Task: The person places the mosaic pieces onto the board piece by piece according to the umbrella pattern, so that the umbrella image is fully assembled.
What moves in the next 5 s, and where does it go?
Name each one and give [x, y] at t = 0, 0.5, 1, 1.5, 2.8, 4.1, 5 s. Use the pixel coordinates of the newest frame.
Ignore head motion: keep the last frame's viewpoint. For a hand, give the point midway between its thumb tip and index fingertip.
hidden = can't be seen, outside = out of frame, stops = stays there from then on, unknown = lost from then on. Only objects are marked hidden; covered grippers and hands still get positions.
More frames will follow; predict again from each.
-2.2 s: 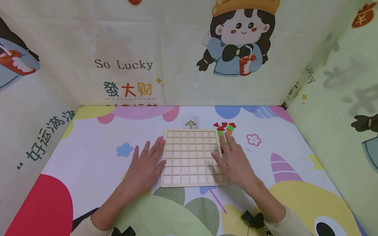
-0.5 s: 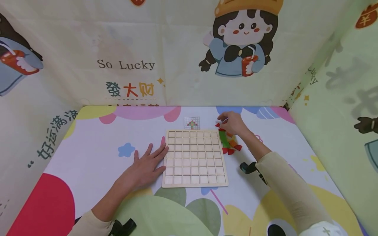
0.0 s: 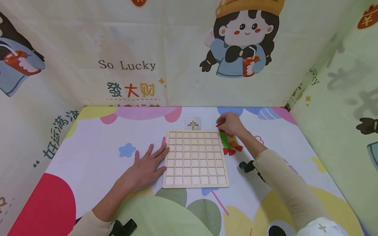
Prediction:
red triangle mosaic piece: [219, 125] [218, 125] [217, 124] [211, 129] [194, 142] stops
right hand: [218, 125] [218, 125] [217, 125] [211, 129] [192, 143] [201, 137] [227, 144]

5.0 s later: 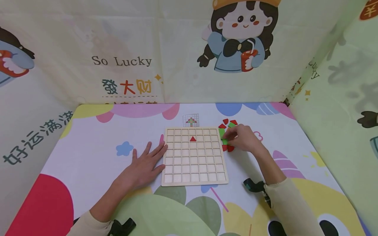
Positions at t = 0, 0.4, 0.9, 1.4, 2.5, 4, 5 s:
green square mosaic piece: [225, 142] [225, 141] [225, 142] [225, 141] [213, 144] [192, 145] [193, 146]
right hand: [226, 141] [227, 142] [227, 143] [227, 143] [215, 144] [193, 148] [193, 147]

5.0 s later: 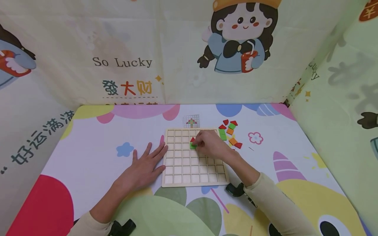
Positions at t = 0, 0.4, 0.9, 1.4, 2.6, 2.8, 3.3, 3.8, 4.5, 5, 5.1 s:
red quarter-circle mosaic piece: [239, 146] [239, 146] hidden hidden [238, 145] [238, 145] [237, 144] [229, 142] [200, 144] [188, 145] [187, 146]
right hand: [194, 148] [197, 145] [211, 142] [229, 141] [239, 147] [240, 147] [238, 145] [229, 144] [199, 146] [187, 147] [186, 147]

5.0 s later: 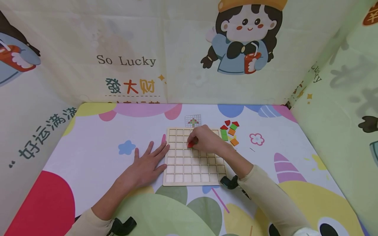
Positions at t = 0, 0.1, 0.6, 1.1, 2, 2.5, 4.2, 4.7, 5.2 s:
right hand: [189, 146] [188, 146] [186, 149] [186, 149] [191, 146] [207, 140] [226, 150] stops

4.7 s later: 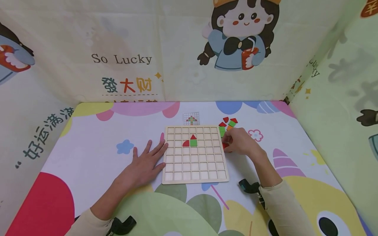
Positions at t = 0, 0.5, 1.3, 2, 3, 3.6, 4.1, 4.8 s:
red quarter-circle mosaic piece: [225, 146] [225, 145] [225, 145] [227, 144] [208, 142] [203, 143] stops
right hand: [224, 148] [224, 147] [225, 148] [226, 147] [207, 144] [201, 145] stops

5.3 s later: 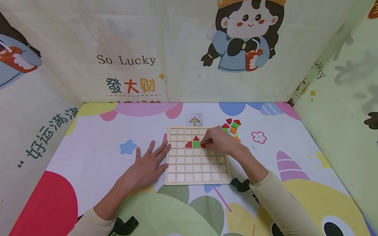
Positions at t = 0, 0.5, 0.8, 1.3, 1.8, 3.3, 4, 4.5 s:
orange square mosaic piece: [237, 140] [237, 140] [237, 140] [237, 140] [235, 140] [217, 137] [198, 151] [196, 153]
right hand: [203, 146] [217, 134] [224, 131] [231, 134] [235, 142] [217, 138] [199, 152] [197, 155]

